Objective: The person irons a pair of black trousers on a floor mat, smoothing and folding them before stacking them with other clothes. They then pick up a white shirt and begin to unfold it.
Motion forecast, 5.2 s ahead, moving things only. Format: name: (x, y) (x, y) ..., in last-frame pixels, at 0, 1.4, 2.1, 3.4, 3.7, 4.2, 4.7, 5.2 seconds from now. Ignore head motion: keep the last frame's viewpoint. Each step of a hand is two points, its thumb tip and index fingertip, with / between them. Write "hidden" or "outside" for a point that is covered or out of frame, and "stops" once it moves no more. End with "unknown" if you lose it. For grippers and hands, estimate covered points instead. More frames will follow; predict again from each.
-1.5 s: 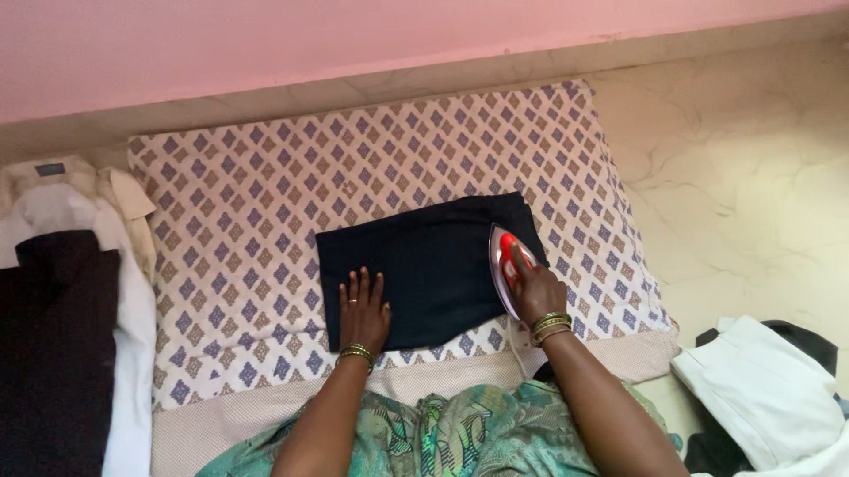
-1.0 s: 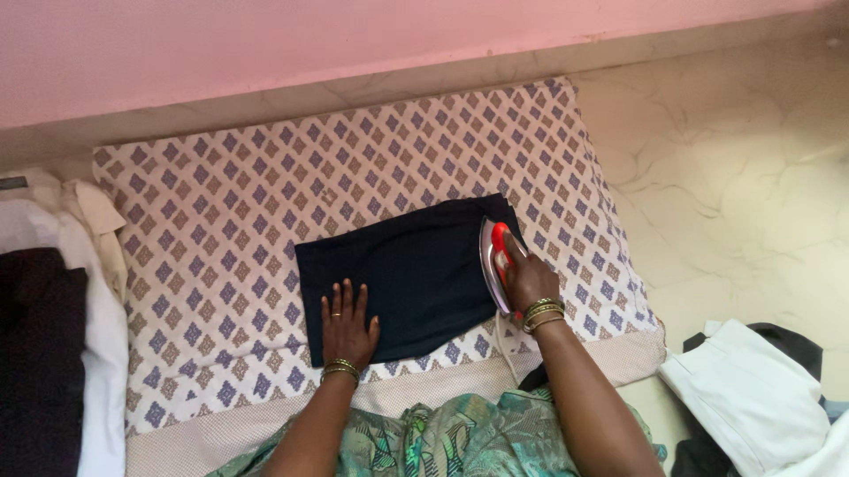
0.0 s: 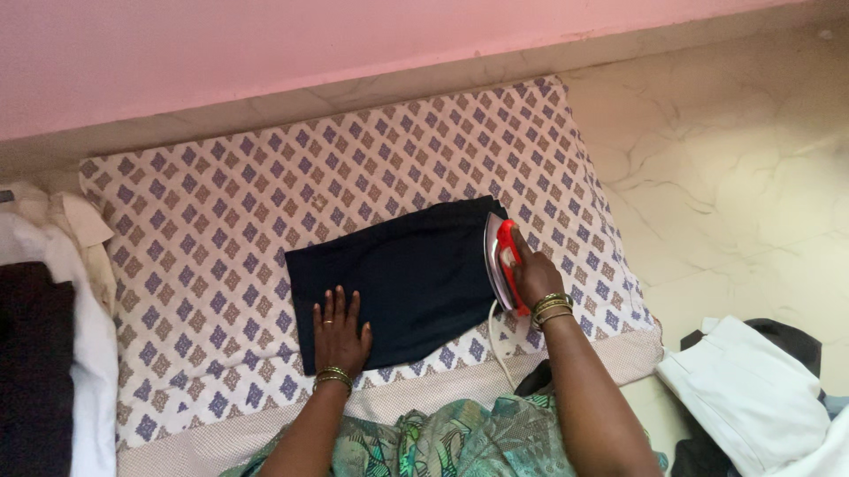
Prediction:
red and silver clothes iron: (504, 264) (486, 231) (500, 258) (554, 275) (552, 268) (511, 255) (489, 266) (430, 300)
left hand: (367, 323)/(353, 291) (535, 373)/(538, 357) (323, 315)/(298, 296) (456, 210)/(453, 208) (461, 191)/(461, 177) (474, 264)/(478, 242) (291, 309)/(273, 310) (297, 305)/(286, 314)
right hand: (513, 264)/(515, 227) (497, 236)/(496, 200) (496, 252)/(507, 220) (564, 279)/(577, 250) (558, 274)/(574, 246) (519, 264)/(532, 233) (495, 263)/(500, 237) (432, 308)/(431, 276)

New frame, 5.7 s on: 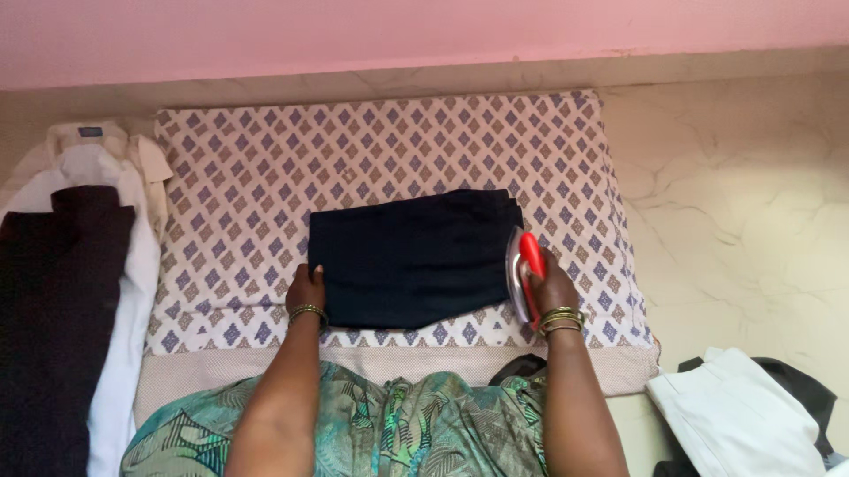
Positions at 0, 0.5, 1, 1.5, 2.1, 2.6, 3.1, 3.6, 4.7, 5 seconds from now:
red and silver clothes iron: (527, 276) (569, 287) (587, 288) (601, 287) (565, 281) (411, 303) (343, 279) (333, 267) (447, 288) (508, 288)
folded black trousers: (414, 260) (425, 258) (377, 207) (343, 240) (410, 273) (393, 272) stops
left hand: (320, 267)/(311, 272) (344, 240)/(349, 229) (306, 155)/(338, 141) (460, 191)/(448, 156) (293, 277)/(288, 259) (311, 299)/(296, 288) (323, 311)/(309, 290) (318, 306)/(311, 290) (310, 310)/(308, 289) (309, 312)/(309, 290)
right hand: (529, 270)/(541, 245) (577, 290)/(601, 269) (598, 288)/(621, 266) (612, 290)/(637, 267) (576, 281)/(598, 256) (423, 312)/(433, 276) (346, 281)/(354, 251) (334, 262)/(344, 235) (451, 287)/(468, 262) (514, 287)/(533, 264)

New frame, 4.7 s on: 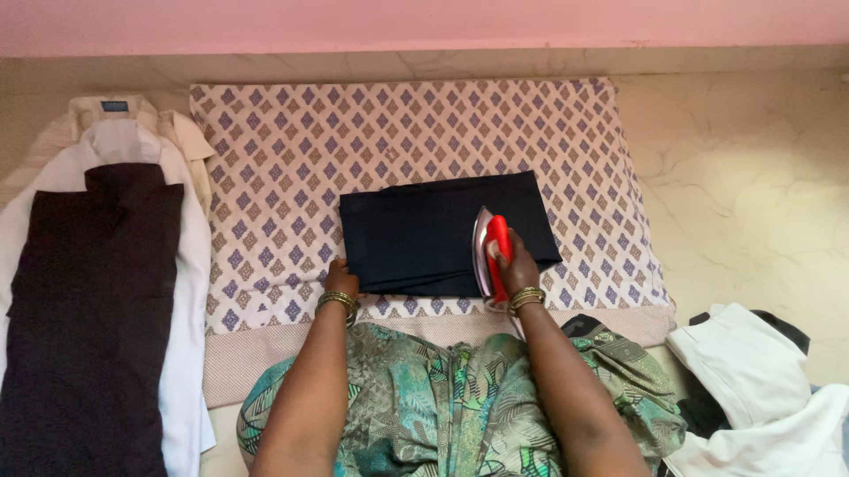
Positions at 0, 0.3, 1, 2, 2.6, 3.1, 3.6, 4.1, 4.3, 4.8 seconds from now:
red and silver clothes iron: (492, 253) (543, 253) (484, 255) (500, 214) (555, 246) (549, 277) (525, 272) (506, 257) (481, 262) (438, 280)
left hand: (353, 280)/(347, 260) (352, 281)/(348, 261) (356, 275)/(347, 263) (365, 281)/(356, 271) (366, 278)/(356, 272) (373, 272)/(366, 269) (367, 278)/(357, 268) (353, 278)/(352, 270) (349, 282)/(350, 269) (375, 278)/(356, 264)
right hand: (497, 251)/(512, 228) (549, 252)/(565, 231) (494, 253)/(502, 227) (505, 207)/(517, 187) (565, 245)/(577, 222) (559, 280)/(565, 250) (544, 274)/(541, 254) (527, 257)/(511, 241) (495, 266)/(484, 248) (446, 291)/(432, 272)

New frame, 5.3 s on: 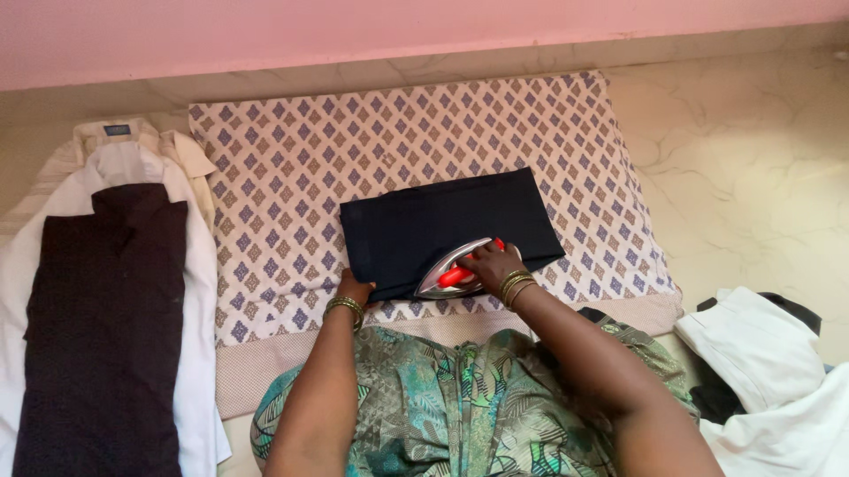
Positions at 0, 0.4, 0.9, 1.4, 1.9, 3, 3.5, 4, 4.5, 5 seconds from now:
red and silver clothes iron: (460, 270) (509, 261) (553, 261) (458, 256) (381, 249) (414, 232) (458, 237) (490, 222) (493, 208) (515, 234)
right hand: (467, 276)/(458, 260) (528, 257)/(511, 248) (577, 264)/(563, 249) (466, 250)/(468, 231) (387, 248)/(380, 222) (420, 230)/(421, 200) (467, 240)/(468, 210) (496, 223)/(505, 194) (498, 205)/(509, 176) (521, 235)/(532, 205)

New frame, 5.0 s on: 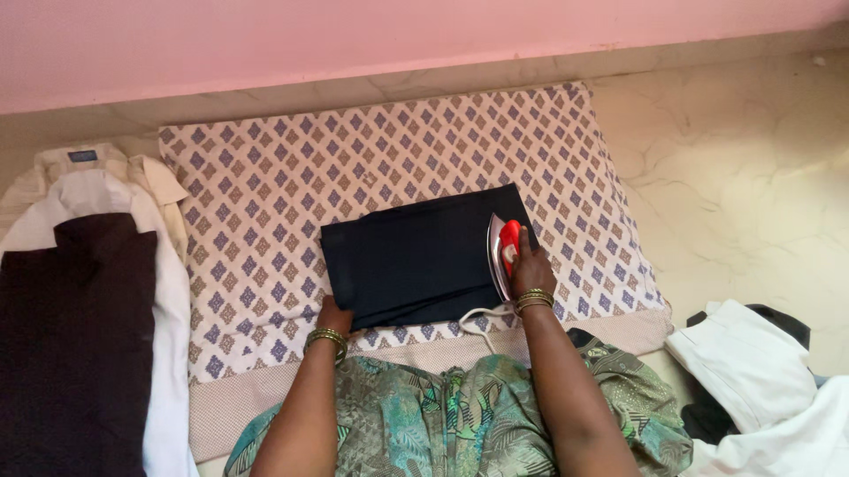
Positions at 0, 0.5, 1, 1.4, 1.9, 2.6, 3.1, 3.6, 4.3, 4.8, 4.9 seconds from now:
red and silver clothes iron: (507, 256) (511, 233) (514, 218) (530, 239) (559, 283) (638, 283) (647, 303) (644, 309) (620, 305) stops
left hand: (350, 312)/(340, 296) (352, 313)/(340, 298) (352, 313)/(341, 300) (353, 314)/(342, 297) (352, 309)/(345, 295) (353, 304)/(344, 291) (354, 307)/(342, 290) (365, 295)/(352, 289) (363, 279)/(362, 271) stops
right hand: (513, 256)/(524, 226) (517, 233)/(527, 206) (525, 214)/(530, 187) (543, 239)/(546, 210) (573, 284)/(575, 250) (647, 290)/(670, 282) (654, 312)/(657, 301) (646, 326)/(644, 321) (657, 348)/(659, 331) (512, 277)/(520, 268) (510, 275)/(526, 265)

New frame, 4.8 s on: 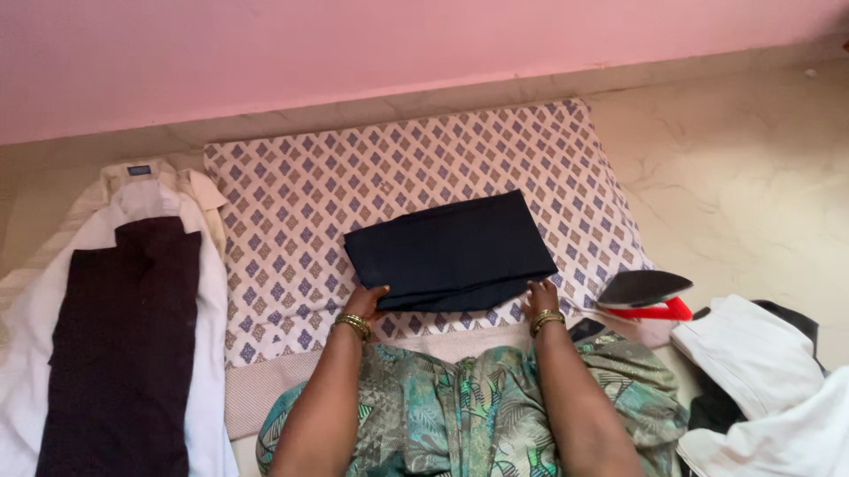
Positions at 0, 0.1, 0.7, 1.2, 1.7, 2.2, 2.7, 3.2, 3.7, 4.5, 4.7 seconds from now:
folded black trousers: (450, 254) (451, 255) (459, 260) (436, 268) (305, 319) outside (21, 403) (19, 397) (24, 410) (48, 423) (48, 423)
left hand: (388, 286)/(385, 275) (389, 286)/(387, 279) (402, 293)/(393, 277) (387, 297)/(384, 286) (234, 395)/(231, 373) outside (81, 476)/(87, 471) outside outside (302, 293)/(307, 279) (392, 317)/(386, 304)
right hand: (529, 275)/(537, 268) (527, 274)/(543, 265) (514, 269)/(517, 260) (504, 271)/(502, 247) (399, 227)/(394, 208) (21, 244)/(4, 212) (286, 312)/(286, 294) (442, 293)/(437, 282) (521, 301)/(513, 288) (703, 327)/(700, 308) (764, 394)/(815, 385)

